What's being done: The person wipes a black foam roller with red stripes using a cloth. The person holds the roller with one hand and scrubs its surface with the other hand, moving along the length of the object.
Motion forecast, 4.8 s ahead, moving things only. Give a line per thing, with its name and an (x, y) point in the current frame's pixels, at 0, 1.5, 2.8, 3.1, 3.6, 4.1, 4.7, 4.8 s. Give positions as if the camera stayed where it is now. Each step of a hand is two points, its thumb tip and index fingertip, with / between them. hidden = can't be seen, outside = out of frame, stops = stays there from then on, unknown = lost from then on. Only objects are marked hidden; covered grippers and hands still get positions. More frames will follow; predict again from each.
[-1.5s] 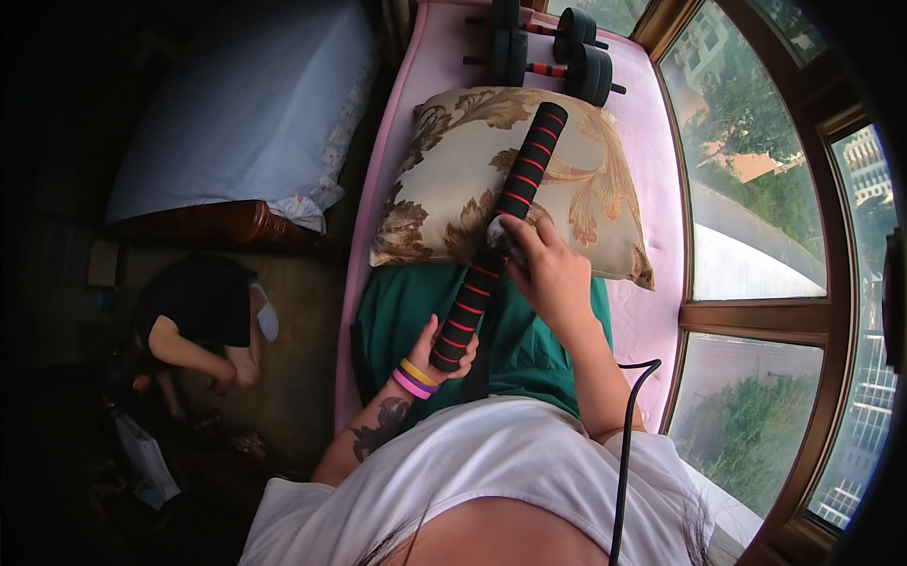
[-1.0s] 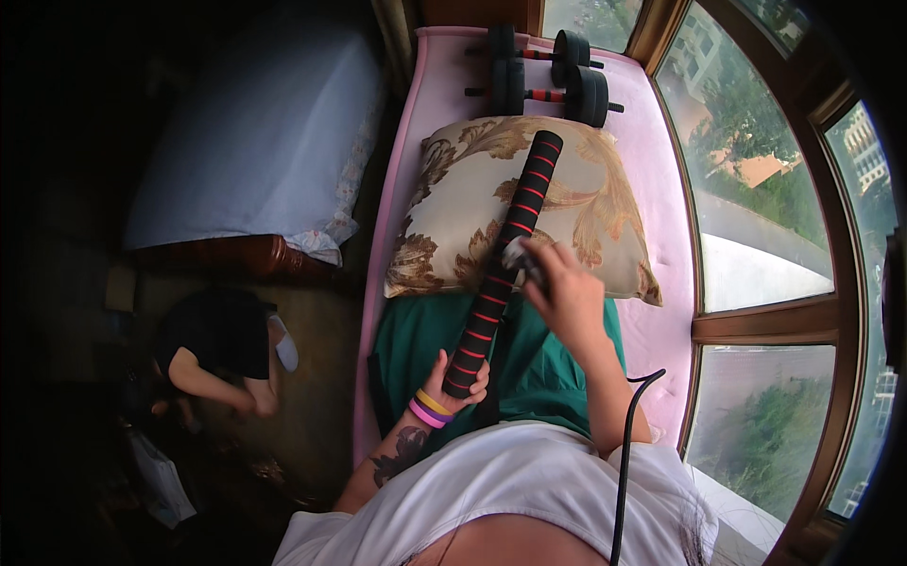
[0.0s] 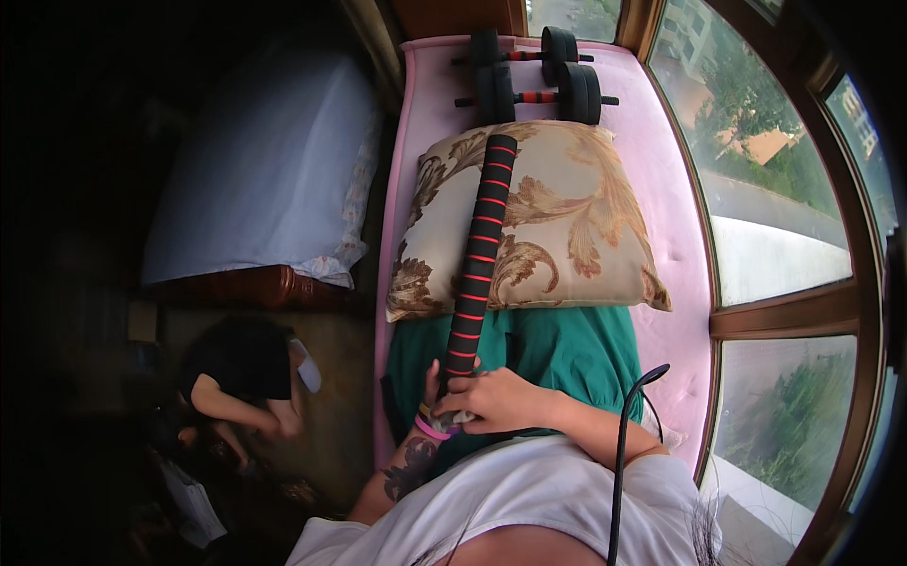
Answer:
black foam roller with red stripes: (480, 263) (469, 267) (516, 264) (515, 266) (517, 264) (510, 266) stops
crumpled grey-white cloth: (453, 416) (442, 427) (477, 384) (524, 253) (477, 411) (496, 371) (503, 308) (504, 308)
left hand: (431, 353)/(473, 353) (445, 354)/(482, 362) (473, 342)/(504, 346) (478, 349)/(515, 352) (480, 350)/(512, 355) (472, 349)/(510, 353) (466, 346)/(505, 344) (465, 346)/(505, 345)
right hand: (465, 426)/(442, 411) (459, 431)/(435, 422) (496, 390)/(469, 364) (530, 286)/(523, 247) (499, 421)/(463, 400) (509, 382)/(489, 360) (512, 331)/(498, 294) (512, 334)/(496, 301)

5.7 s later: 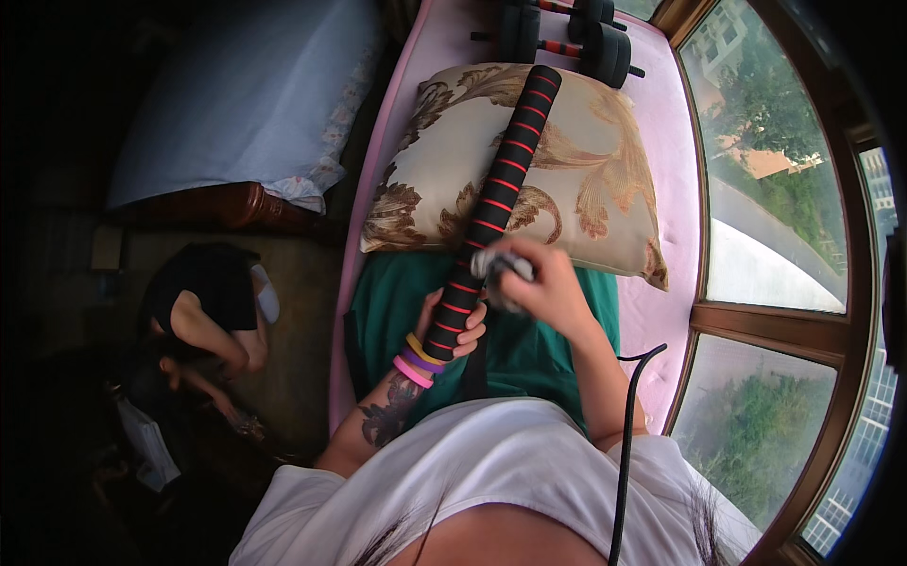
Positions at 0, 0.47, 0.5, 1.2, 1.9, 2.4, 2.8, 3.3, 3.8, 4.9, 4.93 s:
crumpled grey-white cloth: (500, 270) (530, 174) (521, 169) (510, 235) (483, 340) (488, 221) (498, 237) (444, 320) (408, 395) (514, 303) (514, 304)
left hand: (439, 286)/(480, 293) (443, 287)/(490, 292) (443, 287)/(490, 292) (443, 286)/(489, 294) (445, 278)/(490, 282) (433, 286)/(481, 288) (435, 283)/(483, 293) (436, 286)/(476, 294) (443, 274)/(486, 283) (443, 281)/(446, 262) (445, 281)/(448, 263)
right hand: (508, 278)/(499, 254) (524, 196)/(530, 163) (519, 187)/(527, 153) (516, 246)/(512, 217) (481, 347)/(462, 325) (492, 229)/(500, 207) (499, 254)/(502, 221) (455, 332)/(436, 300) (420, 401)/(400, 385) (519, 274)/(495, 285) (518, 274)/(494, 284)

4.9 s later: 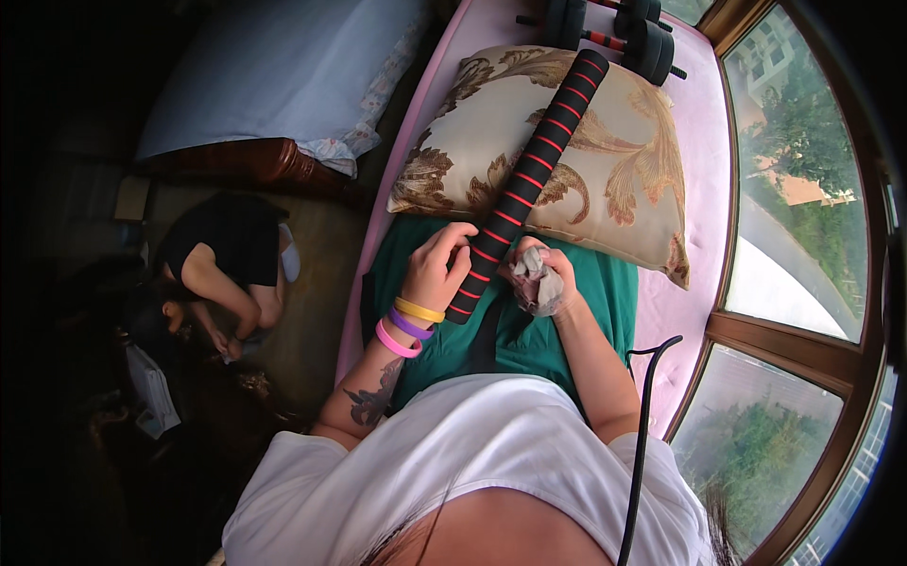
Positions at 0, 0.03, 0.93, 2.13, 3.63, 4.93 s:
crumpled grey-white cloth: (534, 280) (534, 281) (533, 278) (536, 277) (536, 277) (517, 208)
left hand: (466, 249)/(472, 230) (468, 248)/(473, 231) (316, 229)/(311, 217) (506, 513)/(516, 517) (449, 250)/(450, 276) (468, 252)/(494, 247)
right hand: (543, 252)/(518, 260) (542, 251)/(517, 259) (541, 250)/(514, 255) (549, 251)/(524, 256) (546, 251)/(520, 255) (513, 229)/(522, 198)

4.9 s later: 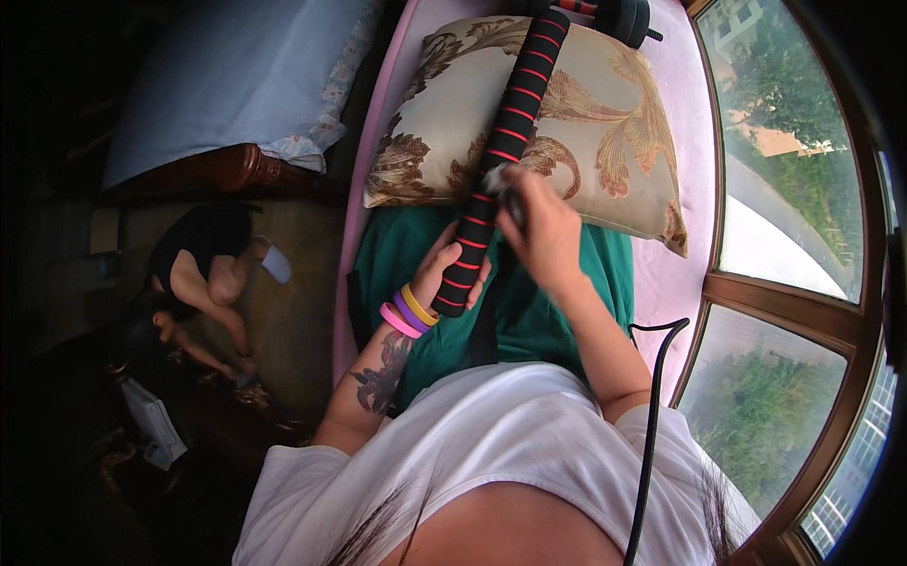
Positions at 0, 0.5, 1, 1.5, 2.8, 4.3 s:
black foam roller with red stripes: (503, 156) (497, 156) (487, 152) (489, 150) (487, 153) (474, 158)
crumpled grey-white cloth: (503, 190) (474, 241) (470, 232) (487, 152) (424, 290) (430, 330)
left hand: (455, 241)/(481, 232) (430, 222)/(475, 236) (427, 226)/(473, 239) (429, 221)/(479, 233) (434, 223)/(480, 229) (422, 221)/(472, 231)
right hand: (501, 212)/(507, 179) (486, 259)/(478, 227) (478, 238)/(472, 215) (493, 174)/(495, 144) (433, 312)/(429, 298) (444, 339)/(425, 321)

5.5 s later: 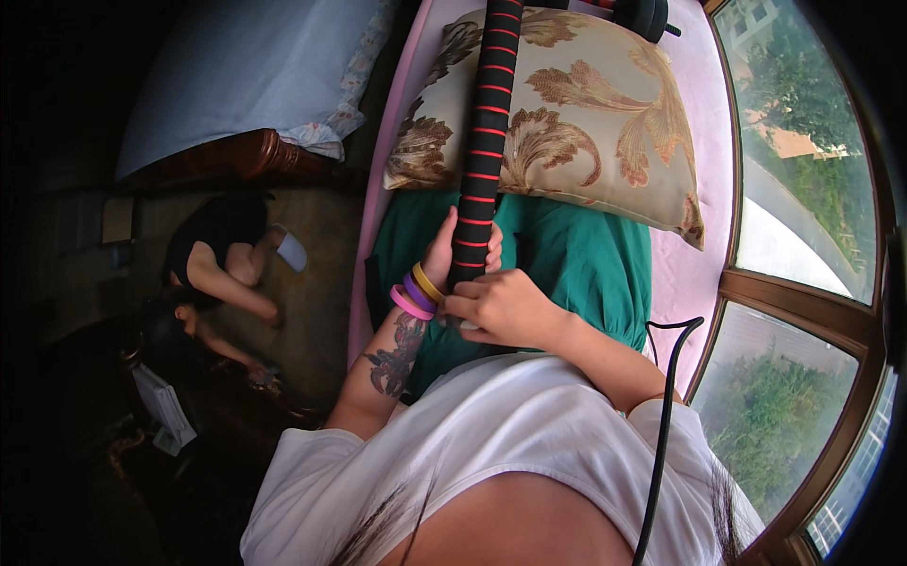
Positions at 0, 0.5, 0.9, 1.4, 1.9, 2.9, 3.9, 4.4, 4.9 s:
black foam roller with red stripes: (486, 141) (488, 140) (488, 140) (486, 140) (486, 139) (525, 154) (521, 156) (516, 155) (512, 156)
crumpled grey-white cloth: (456, 317) (488, 221) (488, 221) (512, 203) (502, 164) (538, 180) (545, 184) (518, 206) (490, 225)
left hand: (448, 200)/(487, 241) (448, 205)/(492, 223) (450, 206)/(492, 224) (450, 208)/(492, 219) (450, 209)/(497, 213) (481, 233)/(513, 227) (476, 225)/(514, 229) (465, 220)/(504, 240) (455, 217)/(493, 235)
right hand: (467, 325)/(453, 307) (493, 234)/(490, 206) (491, 232)/(489, 208) (515, 210)/(510, 185) (504, 181)/(503, 146) (542, 191)/(537, 164) (545, 191)/(544, 159) (526, 215)/(514, 181) (501, 245)/(485, 205)

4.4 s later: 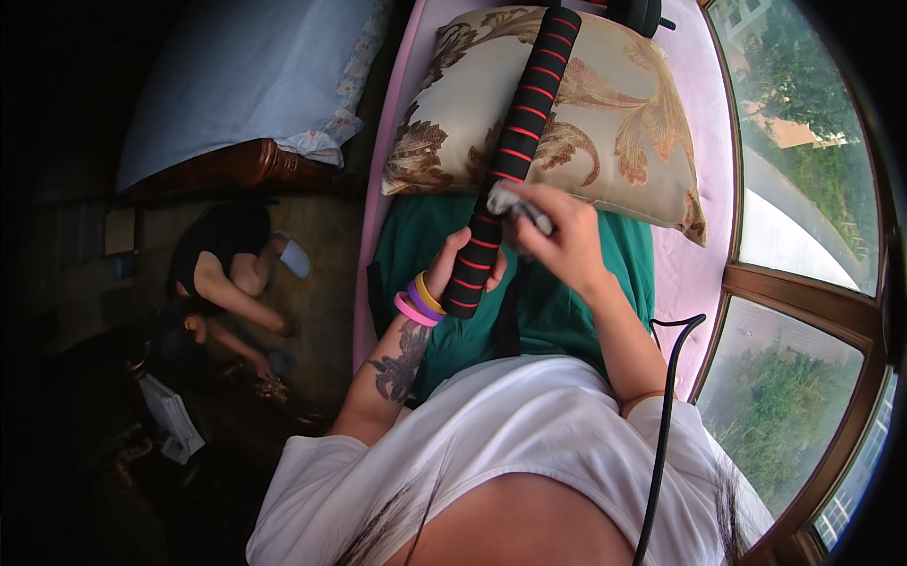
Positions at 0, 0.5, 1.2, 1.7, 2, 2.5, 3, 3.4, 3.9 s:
black foam roller with red stripes: (513, 157) (509, 158) (498, 155) (492, 155) (492, 154) (484, 152) (499, 164) stops
crumpled grey-white cloth: (516, 208) (488, 228) (497, 240) (474, 274) (508, 210) (473, 266) (514, 198) (513, 212) (487, 202)
left hand: (463, 224)/(504, 243) (454, 222)/(492, 238) (444, 215)/(488, 233) (448, 213)/(500, 213) (437, 219)/(490, 224) (446, 213)/(493, 207) (450, 219)/(504, 230) (455, 229)/(495, 234) (445, 224)/(489, 231)
right hand: (524, 217)/(511, 184) (500, 248)/(482, 209) (506, 254)/(487, 218) (487, 288)/(465, 265) (514, 225)/(502, 184) (486, 276)/(464, 254) (522, 215)/(511, 180) (519, 223)/(506, 189) (496, 220)/(480, 183)

